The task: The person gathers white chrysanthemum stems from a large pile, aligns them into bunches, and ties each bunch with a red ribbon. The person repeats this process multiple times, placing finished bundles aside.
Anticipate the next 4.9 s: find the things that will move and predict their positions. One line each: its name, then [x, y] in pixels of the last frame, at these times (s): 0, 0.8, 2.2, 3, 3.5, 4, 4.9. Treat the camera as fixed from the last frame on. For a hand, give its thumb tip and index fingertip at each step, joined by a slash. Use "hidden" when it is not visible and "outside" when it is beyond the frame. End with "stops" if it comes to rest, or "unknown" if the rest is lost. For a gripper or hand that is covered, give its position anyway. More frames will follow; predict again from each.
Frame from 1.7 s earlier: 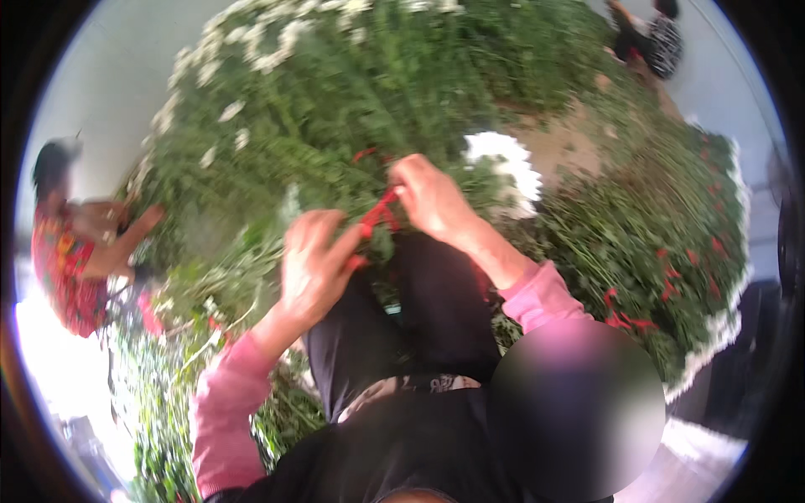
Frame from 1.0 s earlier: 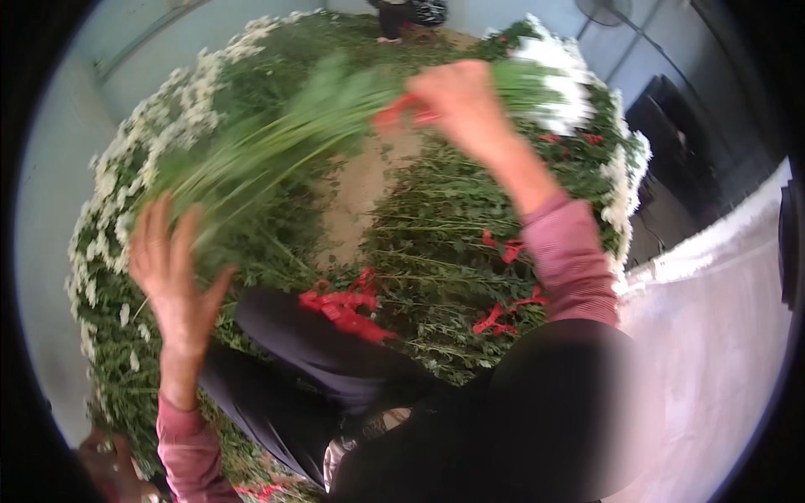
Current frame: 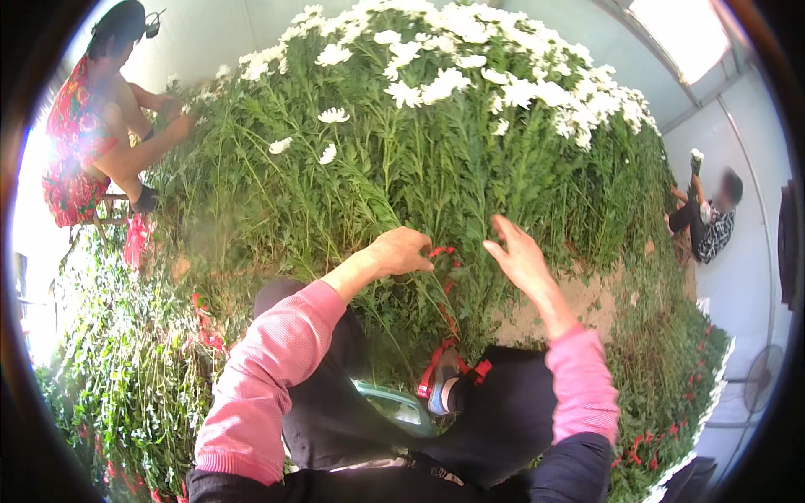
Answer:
bunch of white chrysanthemums: hidden [385, 164] [397, 158] [407, 160] [400, 154] [380, 153] [322, 147]
left hand: [429, 268]/[425, 247] [380, 153]/[372, 158] [395, 172]/[386, 167] [421, 171]/[418, 169] [404, 153]/[399, 154] [410, 162]/[393, 158] [334, 139]/[341, 140]
right hand: [485, 245]/[499, 217] [451, 199]/[464, 192] [417, 197]/[426, 182] [424, 207]/[428, 192] [441, 208]/[438, 200] [443, 203]/[448, 197] [486, 177]/[475, 190]

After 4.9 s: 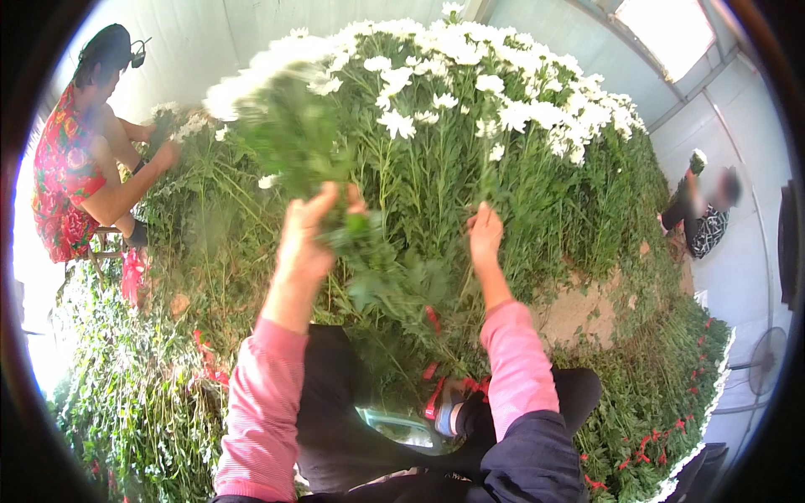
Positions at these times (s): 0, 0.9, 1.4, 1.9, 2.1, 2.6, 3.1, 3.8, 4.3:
bunch of white chrysanthemums: [321, 195] [217, 269] [214, 261] [244, 244] [272, 223] [310, 243] [284, 230] [322, 224] [275, 245]
left hand: [332, 187]/[339, 186] [210, 262]/[216, 259] [212, 259]/[215, 255] [250, 237]/[249, 233] [281, 221]/[285, 213] [311, 230]/[315, 228] [290, 220]/[288, 224] [326, 204]/[324, 205] [291, 229]/[287, 235]
right hand: [484, 204]/[473, 218] [336, 272]/[342, 268] [343, 243]/[358, 231] [338, 241]/[336, 231] [335, 249]/[330, 243] [333, 287]/[341, 286] [369, 224]/[379, 218] [421, 233]/[419, 210] [353, 272]/[348, 259]

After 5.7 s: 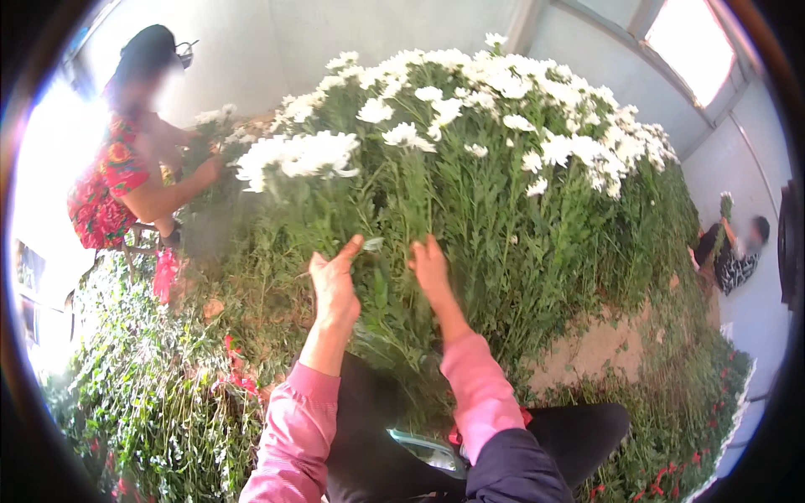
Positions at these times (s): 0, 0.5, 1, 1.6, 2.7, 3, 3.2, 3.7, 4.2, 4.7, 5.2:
bunch of white chrysanthemums: [337, 251] [399, 235] [377, 238] [396, 230] [732, 262] [491, 416] [492, 424] [476, 416] [488, 430] [473, 402] [440, 341]
red ribbon: hidden hidden hidden hidden hidden hidden hidden hidden hidden [576, 457] [497, 408]
left hand: [360, 235]/[352, 235] [409, 224]/[381, 225] [385, 219]/[378, 219] [405, 213]/[401, 220] [670, 371]/[688, 259] [468, 455]/[486, 409] [458, 460]/[509, 386] [464, 439]/[482, 408] [457, 442]/[502, 414] [402, 402]/[408, 384] [428, 393]/[426, 377]
right hand: [423, 244]/[429, 236] [433, 294]/[435, 252] [485, 251]/[485, 246] [497, 265]/[503, 244] [642, 300]/[622, 267] [655, 417]/[648, 368] [643, 432]/[645, 380] [614, 428]/[617, 377] [473, 461]/[499, 403] [538, 445]/[555, 399] [513, 408]/[514, 408]

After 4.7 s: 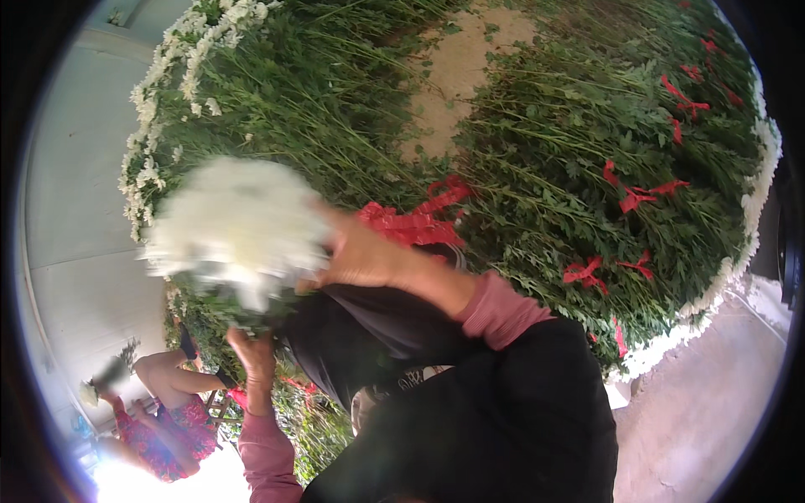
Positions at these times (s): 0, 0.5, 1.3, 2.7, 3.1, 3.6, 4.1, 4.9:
bunch of white chrysanthemums: [245, 289] [210, 283] [205, 271] [187, 248] [238, 253] [275, 264] [282, 298] [274, 293]
red ribbon: [447, 195] [429, 207] [328, 141] [247, 259] [344, 290] [277, 285] [243, 273] [260, 263]
left hand: [266, 319]/[250, 310] [251, 305]/[240, 299] [238, 298]/[228, 278] [207, 248]/[199, 231] [259, 267]/[249, 242] [297, 248]/[270, 247] [300, 263]/[295, 251] [262, 250]/[283, 249]
right hand: [304, 263]/[294, 209] [443, 190]/[446, 188] [334, 140]/[334, 142] [264, 261]/[258, 241] [297, 248]/[291, 242] [300, 321]/[308, 307] [205, 219]/[228, 252] [253, 250]/[243, 237]

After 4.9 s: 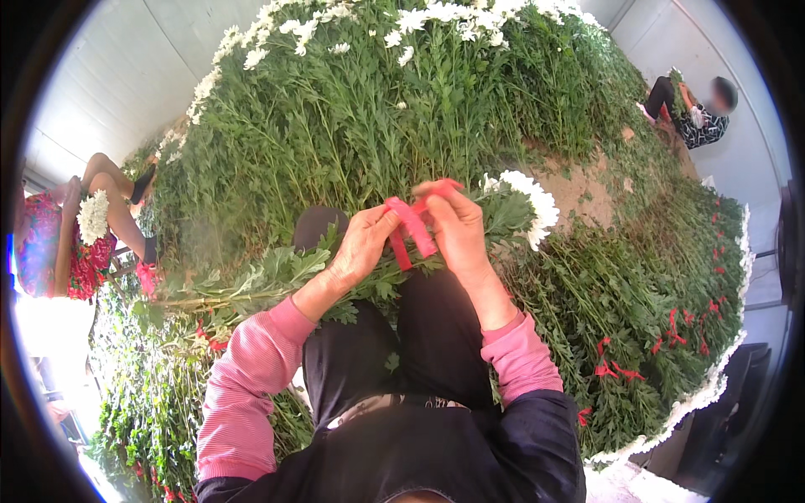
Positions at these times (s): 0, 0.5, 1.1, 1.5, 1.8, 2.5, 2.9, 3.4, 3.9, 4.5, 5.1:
bunch of white chrysanthemums: [377, 251] [375, 248] [385, 254] [382, 262] [385, 266] [386, 261] [382, 262] [383, 259] [352, 248] [536, 183] [708, 305]
red ribbon: [410, 223] [385, 254] [396, 249] [405, 233] [406, 270] [389, 265] [401, 268] [410, 255] [437, 233] [575, 210] [713, 329]
red ribbon: hidden hidden hidden hidden hidden [217, 309] [217, 309] [217, 309] [217, 309] [288, 168] [194, 236]
left hand: [397, 209]/[407, 225] [392, 234]/[394, 219] [369, 217]/[372, 219] [407, 249]/[409, 247] [397, 255]/[404, 259] [393, 249]/[401, 235] [390, 261]/[393, 247] [392, 281]/[397, 268] [404, 371]/[401, 360] [269, 141]/[276, 131] [184, 204]/[186, 200]
right hand: [420, 209]/[416, 190] [409, 239]/[400, 228] [443, 272]/[444, 265] [427, 239]/[424, 225] [440, 217]/[435, 196] [418, 242]/[412, 231] [418, 243]/[408, 225] [427, 232]/[430, 227] [434, 250]/[419, 215] [567, 216]/[573, 181] [701, 324]/[717, 305]

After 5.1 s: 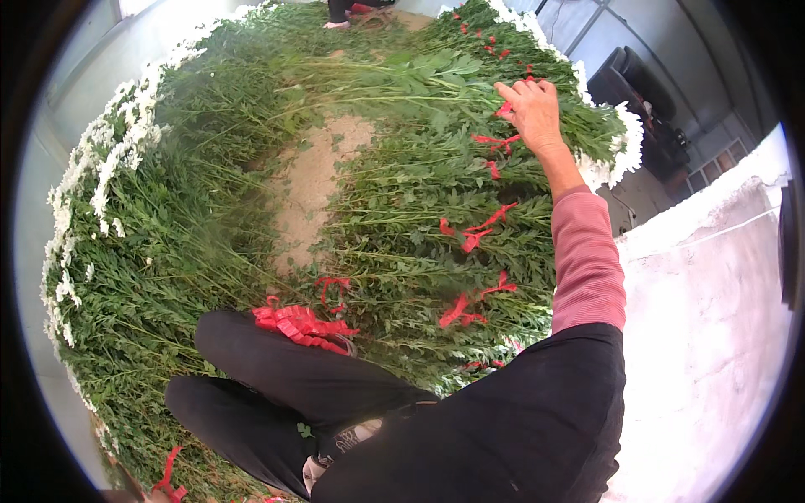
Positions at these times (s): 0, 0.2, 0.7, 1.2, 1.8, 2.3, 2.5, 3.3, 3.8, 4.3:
bunch of white chrysanthemums: [478, 101] [484, 125] [464, 173] [460, 181] stops
red ribbon: [506, 111] [505, 138] [494, 152] [483, 166] stops
red ribbon: [167, 478] [169, 486] outside hidden hidden hidden hidden hidden hidden hidden
bunch of white chrysanthemums: hidden hidden hidden hidden [161, 240] [129, 309] [136, 303] [123, 316] [117, 337] [131, 321]
left hand: [144, 467]/[142, 462] [161, 487]/[159, 484] outside [293, 394]/[292, 379] [161, 260]/[156, 270] [132, 318]/[139, 327] [127, 308]/[136, 317] [109, 308]/[113, 305] [111, 337]/[114, 333] [124, 326]/[124, 322]
right hand: [508, 115]/[499, 86] [524, 131]/[515, 115] [492, 143]/[487, 124] [219, 237]/[211, 213] [190, 273]/[189, 235] [175, 276]/[181, 266] [177, 282]/[182, 272] [152, 343]/[148, 325] [162, 277]/[161, 255] [178, 249]/[181, 240]

